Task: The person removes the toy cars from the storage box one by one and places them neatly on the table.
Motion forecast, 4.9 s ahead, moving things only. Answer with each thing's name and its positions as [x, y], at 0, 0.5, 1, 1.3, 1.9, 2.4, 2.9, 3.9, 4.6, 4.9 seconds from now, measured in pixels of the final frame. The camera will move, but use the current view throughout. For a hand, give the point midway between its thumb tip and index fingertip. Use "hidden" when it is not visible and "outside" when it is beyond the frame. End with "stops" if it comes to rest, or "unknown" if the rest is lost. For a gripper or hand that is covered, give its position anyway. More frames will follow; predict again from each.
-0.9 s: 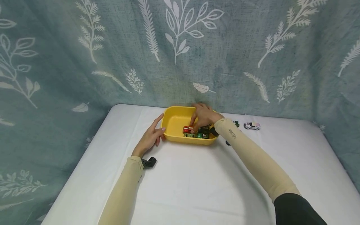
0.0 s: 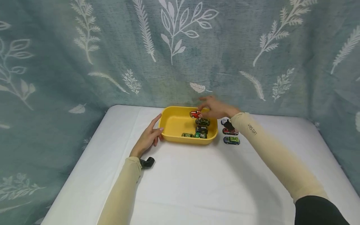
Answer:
red toy car: [196, 114] [235, 115] [254, 127] [252, 132] stops
right hand: [203, 114] [240, 115] [257, 126] [256, 130] [255, 131] [254, 131] [237, 119] [194, 122] [190, 132] [192, 133]

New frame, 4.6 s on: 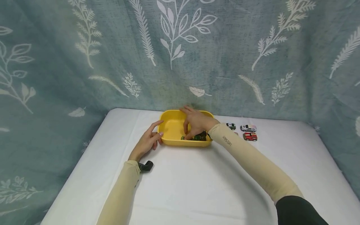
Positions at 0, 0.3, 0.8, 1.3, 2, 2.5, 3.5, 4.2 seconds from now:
olive green toy car: [187, 138] [187, 138] [186, 137] [190, 127] [232, 126] [254, 146] [252, 148] [252, 148]
right hand: [190, 136] [191, 137] [190, 136] [194, 126] [235, 126] [255, 144] [246, 137] [212, 118]

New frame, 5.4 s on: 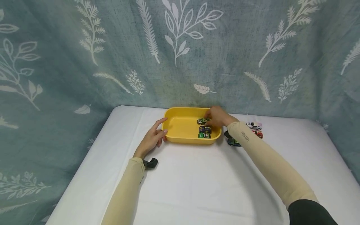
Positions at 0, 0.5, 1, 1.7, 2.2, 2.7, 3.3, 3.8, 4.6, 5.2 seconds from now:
lime and black patterned toy car: [204, 121] [208, 114] [233, 112] [272, 122] [279, 128] stops
right hand: [208, 121] [213, 114] [235, 112] [271, 121] [279, 126] [278, 126] [267, 121] [235, 113] [209, 122] [207, 126]

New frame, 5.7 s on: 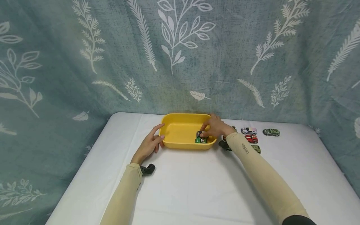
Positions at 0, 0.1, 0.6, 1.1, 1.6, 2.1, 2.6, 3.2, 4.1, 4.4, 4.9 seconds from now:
dark blue toy car: [202, 134] [202, 134] [203, 125] [222, 123] [252, 125] [271, 135] [275, 141] stops
right hand: [204, 133] [204, 132] [206, 124] [224, 122] [252, 123] [271, 135] [275, 138] [272, 140] [246, 120] [225, 123] [206, 132]

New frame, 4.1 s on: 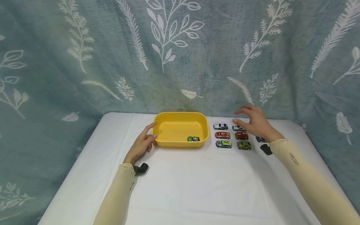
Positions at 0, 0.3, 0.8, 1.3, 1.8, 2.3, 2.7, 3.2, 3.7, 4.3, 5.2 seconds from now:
bright green toy car with white roof: [193, 139] [193, 139] [193, 139] [193, 139] [193, 139] [192, 134] [195, 126] [207, 124] [220, 125] [238, 130] [266, 142]
right hand: [237, 118] [216, 121] [198, 130] [196, 137] [197, 138] [195, 133] [198, 127] [211, 124] [224, 125] [241, 130] [268, 142]

